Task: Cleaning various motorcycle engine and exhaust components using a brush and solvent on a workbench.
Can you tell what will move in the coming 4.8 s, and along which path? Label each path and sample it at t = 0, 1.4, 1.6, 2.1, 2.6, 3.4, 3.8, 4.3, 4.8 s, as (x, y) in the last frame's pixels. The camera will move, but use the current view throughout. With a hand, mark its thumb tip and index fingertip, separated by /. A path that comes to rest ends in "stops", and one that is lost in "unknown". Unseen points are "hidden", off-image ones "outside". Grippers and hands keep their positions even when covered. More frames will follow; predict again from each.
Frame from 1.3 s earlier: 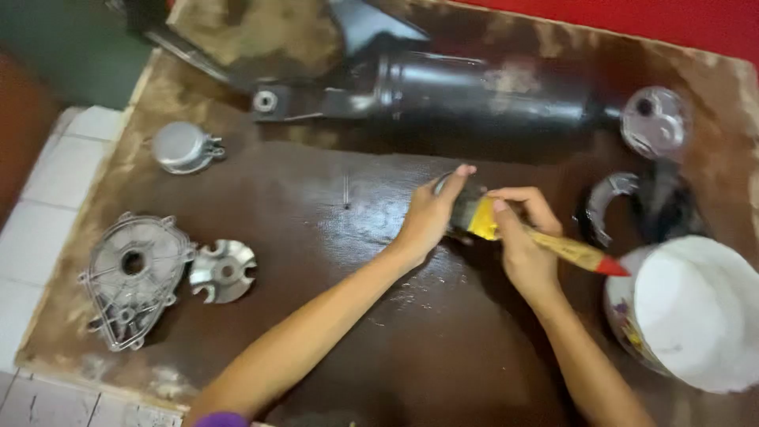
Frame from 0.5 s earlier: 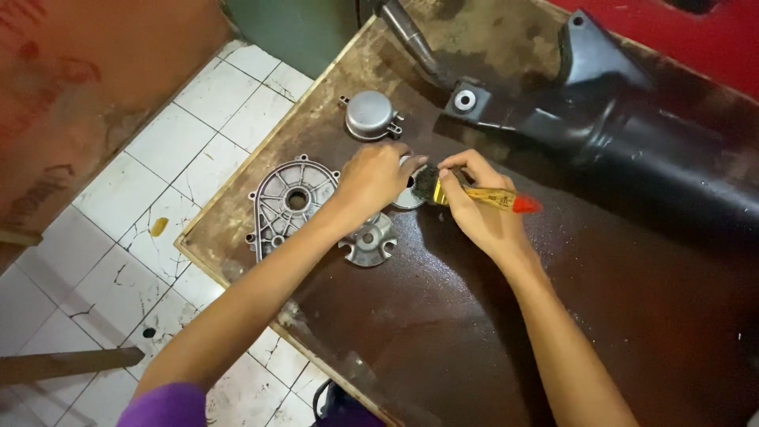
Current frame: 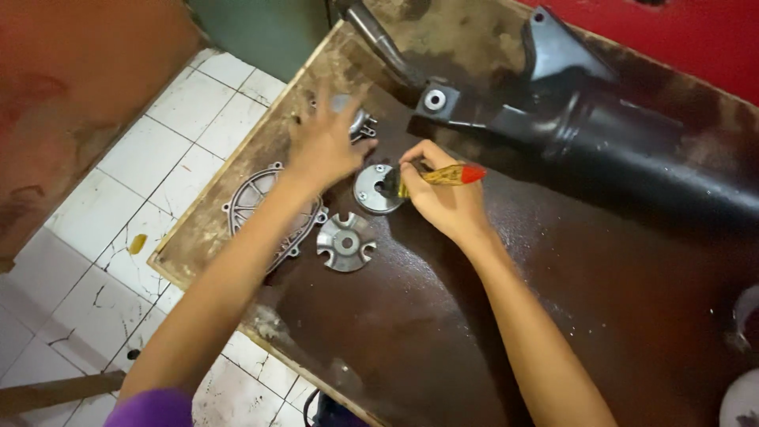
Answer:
yellow paintbrush with red tip: (434, 178) outside (708, 351) (717, 344) (726, 341) (725, 367) (726, 358) (712, 356) (715, 358)
domed silver metal cap with mounting tabs: (347, 117) (604, 261) (600, 267) (597, 277) (589, 271) (587, 273) (595, 285) (592, 283) (590, 278)
left hand: (377, 146)/(365, 83) (613, 224)/(641, 246) (609, 228)/(631, 247) (602, 230)/(625, 254) (588, 225)/(626, 258) (588, 225)/(623, 256) (598, 238)/(629, 270) (597, 236)/(621, 262) (589, 229)/(619, 257)
right hand: (407, 169)/(407, 164) outside (671, 300)/(665, 287) (657, 295)/(656, 283) (660, 295)/(654, 290) (699, 298)/(699, 287) (650, 308)/(646, 295) (654, 311)/(645, 298) (649, 316)/(641, 304)

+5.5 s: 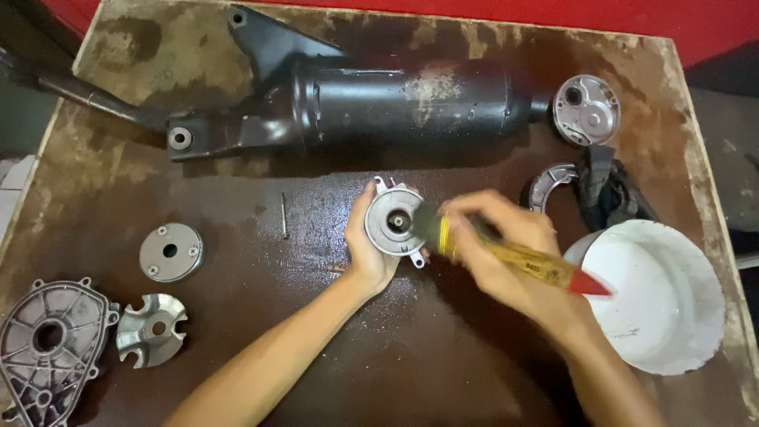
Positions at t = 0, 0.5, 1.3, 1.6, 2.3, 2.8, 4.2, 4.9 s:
yellow paintbrush with red tip: (505, 255) (499, 256) (500, 274) (502, 257) (508, 272) (513, 273) (490, 275) (484, 274)
domed silver metal cap with mounting tabs: (397, 222) (397, 223) (403, 227) (412, 232) (412, 226) (409, 218) (415, 230) (405, 226)
left hand: (366, 186)/(415, 194) (367, 186)/(420, 197) (373, 190)/(416, 196) (385, 194)/(425, 198) (396, 196)/(413, 184) (382, 193)/(406, 196) (368, 193)/(438, 199) (342, 192)/(422, 197)
right hand: (440, 239)/(434, 232) (453, 220)/(448, 206) (443, 241)/(439, 228) (432, 243)/(426, 236) (440, 250)/(431, 235) (447, 240)/(443, 224) (424, 264)/(416, 256) (422, 273)/(414, 264)

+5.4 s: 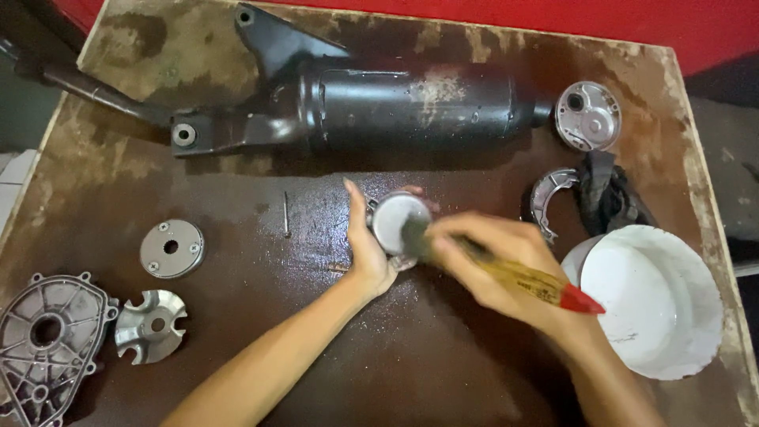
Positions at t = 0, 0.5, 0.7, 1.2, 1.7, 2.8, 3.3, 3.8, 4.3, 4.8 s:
domed silver metal cap with mounting tabs: (401, 223) (399, 219) (411, 229) (416, 231) (412, 227) (404, 224) (404, 224) (408, 228) (413, 230) (414, 235)
left hand: (339, 186)/(421, 195) (340, 181)/(417, 193) (354, 187)/(428, 201) (370, 192)/(438, 209) (359, 190)/(428, 198) (350, 185)/(423, 197) (351, 182)/(419, 193) (353, 189)/(420, 193) (360, 192)/(429, 202) (364, 193)/(430, 208)
right hand: (433, 265)/(425, 249) (429, 257)/(422, 240) (429, 268)/(419, 251) (430, 262)/(419, 242) (443, 239)/(437, 215) (441, 254)/(431, 237) (450, 221)/(443, 202) (450, 217)/(445, 197) (445, 227)/(440, 206) (444, 240)/(436, 213)

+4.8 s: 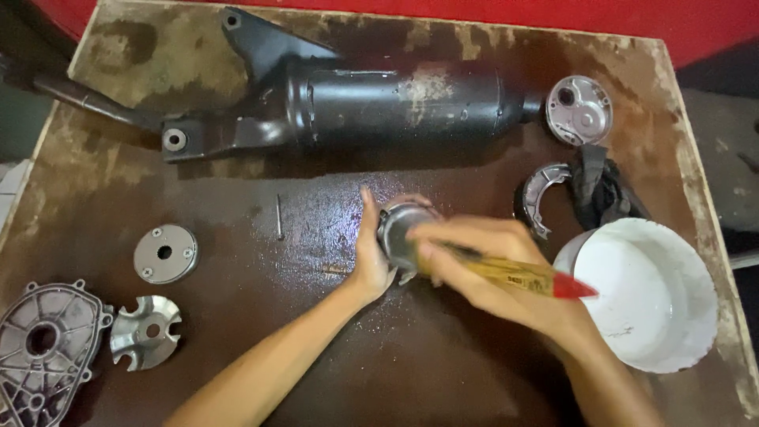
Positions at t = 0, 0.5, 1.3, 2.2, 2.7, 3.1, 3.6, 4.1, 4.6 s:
domed silver metal cap with mounting tabs: (409, 235) (404, 232) (400, 225) (397, 223) (401, 227) (405, 229) (402, 225) stops
left hand: (358, 194)/(425, 208) (344, 194)/(419, 201) (343, 188)/(417, 198) (336, 188)/(413, 193) (343, 189)/(417, 202) stops
right hand: (436, 238)/(427, 212) (431, 259)/(413, 241) (443, 231)/(429, 213) (429, 249)/(414, 227) (440, 227)/(432, 206) (427, 251)/(416, 236) (425, 250)/(415, 231) (439, 224)/(433, 204) (441, 226)/(428, 206)

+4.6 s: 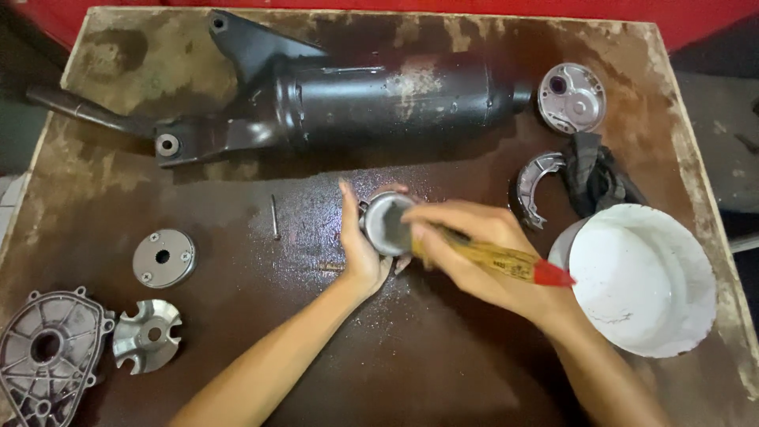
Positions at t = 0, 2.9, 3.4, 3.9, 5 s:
yellow paintbrush with red tip: (477, 251) (473, 228) (468, 231) (474, 224) (477, 223)
domed silver metal cap with mounting tabs: (391, 223) (411, 225) stops
right hand: (430, 222)/(417, 202) (434, 208)/(424, 194) (429, 214)/(419, 203) (438, 208)/(427, 198) (436, 212)/(424, 205)

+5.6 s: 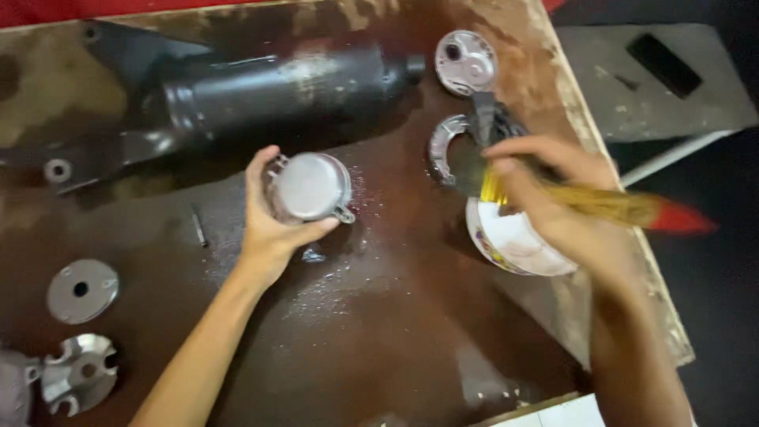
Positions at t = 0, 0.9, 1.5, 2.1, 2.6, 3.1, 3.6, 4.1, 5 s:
yellow paintbrush with red tip: (575, 200) (381, 227) (375, 221) (375, 215) (379, 242) (383, 234) (375, 223) (375, 221) (386, 216)
domed silver metal cap with mounting tabs: (311, 187) (293, 200) (299, 206) (291, 191) (285, 197) (293, 200) (302, 205) (293, 207) (284, 198)
left hand: (336, 227)/(282, 153) (255, 195)/(317, 180) (266, 182)/(307, 166) (260, 170)/(301, 162) (253, 171)/(294, 165) (264, 173)/(304, 171) (274, 178)/(311, 179) (265, 177)/(302, 177) (253, 179)/(288, 171)
right hand: (499, 168)/(491, 154) (321, 203)/(317, 185) (334, 197)/(326, 187) (346, 196)/(342, 189) (346, 210)/(351, 203) (350, 204)/(355, 205) (337, 203)/(341, 196) (338, 207)/(344, 202) (343, 205)/(348, 202)

